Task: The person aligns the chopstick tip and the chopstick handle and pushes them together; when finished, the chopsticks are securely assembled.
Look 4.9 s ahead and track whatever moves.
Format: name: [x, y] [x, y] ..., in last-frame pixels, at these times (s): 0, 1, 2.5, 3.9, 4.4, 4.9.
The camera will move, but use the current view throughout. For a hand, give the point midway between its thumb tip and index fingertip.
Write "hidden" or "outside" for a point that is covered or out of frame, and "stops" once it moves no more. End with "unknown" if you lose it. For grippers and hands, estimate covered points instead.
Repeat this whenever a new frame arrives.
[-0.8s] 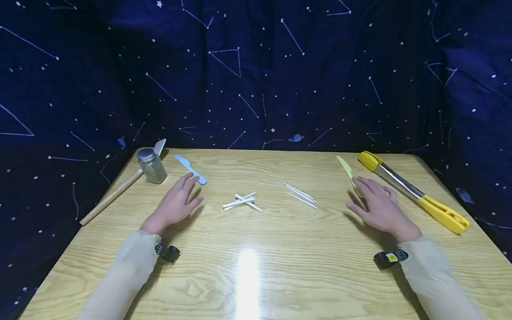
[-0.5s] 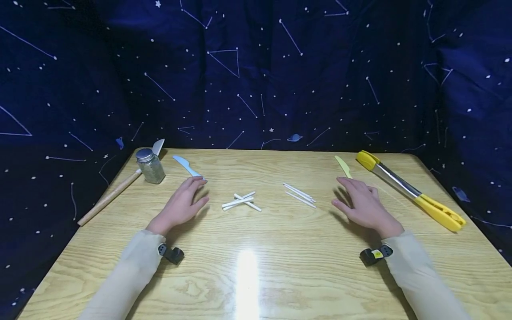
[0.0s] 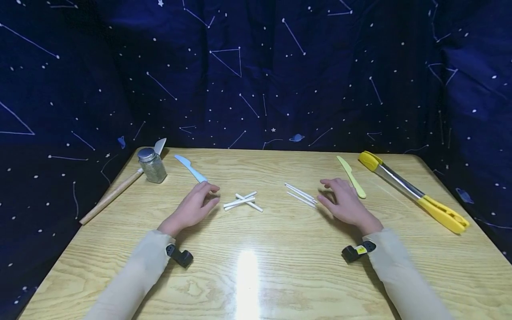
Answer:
white chopstick handle: [239, 202] [239, 202] [247, 198] [259, 207] stops
white chopstick tip: [299, 191] [297, 189] [315, 178] [293, 195] stops
left hand: [224, 194] [239, 204] [243, 204] [255, 213] stops
right hand: [324, 189] [306, 191] [312, 182] [292, 198] stops

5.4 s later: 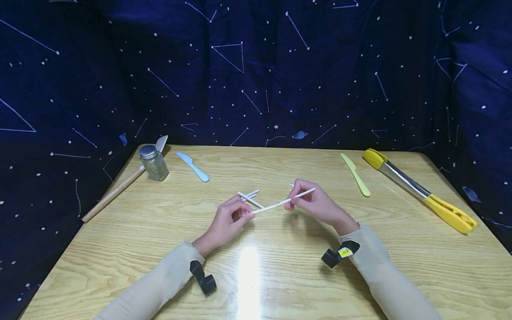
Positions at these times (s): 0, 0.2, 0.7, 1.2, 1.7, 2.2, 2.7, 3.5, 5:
white chopstick handle: [263, 209] [264, 210] [266, 211] [263, 212] [267, 208] [260, 230] [260, 245] [259, 241] [193, 224]
white chopstick tip: [298, 196] [297, 196] [297, 198] [295, 199] [295, 188] [286, 199] [276, 205] [267, 199] [200, 193]
left hand: [259, 214] [260, 216] [259, 217] [258, 217] [262, 217] [267, 212] [272, 224] [268, 222] [205, 208]
right hand: [296, 200] [295, 200] [294, 203] [291, 204] [290, 194] [285, 200] [277, 208] [283, 200] [319, 189]

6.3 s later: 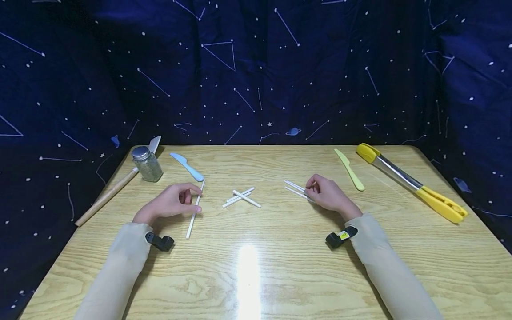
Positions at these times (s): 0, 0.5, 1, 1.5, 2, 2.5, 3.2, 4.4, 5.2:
white chopstick handle: [236, 200] [236, 200] [236, 200] [237, 201] [233, 203] [228, 200] [238, 197] [256, 204] [259, 205]
left hand: [207, 201] [215, 196] [228, 205] [231, 208] [227, 207] [221, 202] [231, 203] [247, 212] [250, 213]
right hand: [312, 189] [311, 187] [312, 190] [311, 191] [311, 192] [309, 186] [306, 186] [295, 191] [298, 193]

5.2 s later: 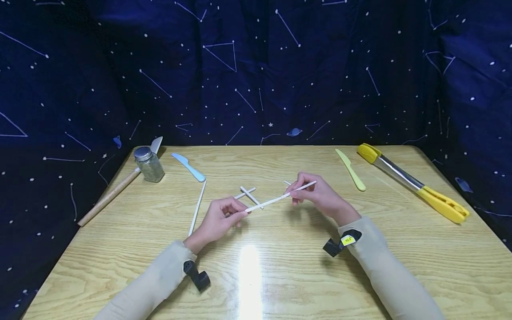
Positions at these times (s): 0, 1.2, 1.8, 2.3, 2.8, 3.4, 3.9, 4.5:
white chopstick handle: [261, 205] [261, 206] [257, 226] [255, 244] [254, 245] [244, 239] [225, 229] [222, 229]
white chopstick tip: [298, 189] [296, 191] [287, 194] [275, 206] [271, 207] [256, 199] [232, 195] [235, 197]
left hand: [252, 213] [252, 215] [261, 220] [268, 231] [267, 233] [257, 226] [237, 218] [235, 217]
right hand: [299, 192] [296, 195] [287, 200] [276, 213] [272, 214] [287, 197] [305, 183] [309, 181]

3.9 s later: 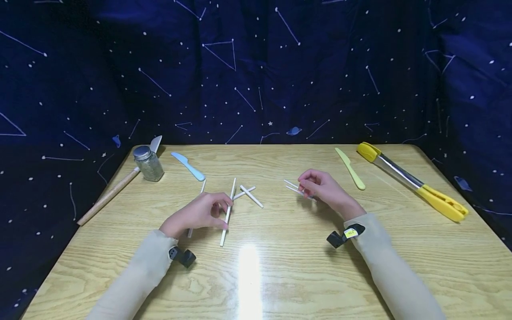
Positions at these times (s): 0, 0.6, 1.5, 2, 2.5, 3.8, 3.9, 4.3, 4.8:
white chopstick handle: [225, 228] [219, 228] [200, 225] [193, 225] [193, 223] [191, 228] stops
white chopstick tip: [232, 194] [234, 197] [210, 195] [204, 194] [202, 192] hidden hidden [202, 191] [202, 191]
white chopstick tip: [294, 186] [294, 186] [294, 186] [293, 190] [295, 190] [309, 182] [308, 182] [303, 182] [298, 181]
left hand: [237, 217] [235, 216] [214, 213] [207, 213] [206, 210] [228, 201] [230, 201] [235, 200] [233, 199]
right hand: [305, 182] [309, 180] [310, 189] [309, 193] [308, 192] [306, 187] stops

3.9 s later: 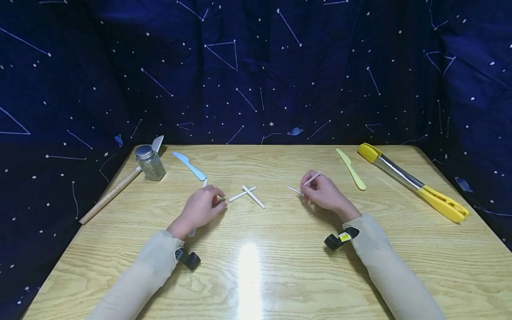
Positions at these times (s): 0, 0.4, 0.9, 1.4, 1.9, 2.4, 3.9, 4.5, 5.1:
white chopstick handle: [242, 194] [242, 194] [241, 194] [234, 183] [240, 184] [253, 192] [265, 201] [265, 202] [269, 208]
white chopstick tip: [311, 180] [309, 180] [308, 181] [308, 181] [307, 181] [304, 180] [300, 184] stops
left hand: [231, 201] [236, 200] [234, 198] [230, 187] [235, 194] [247, 202] [255, 210] [256, 212] [259, 218]

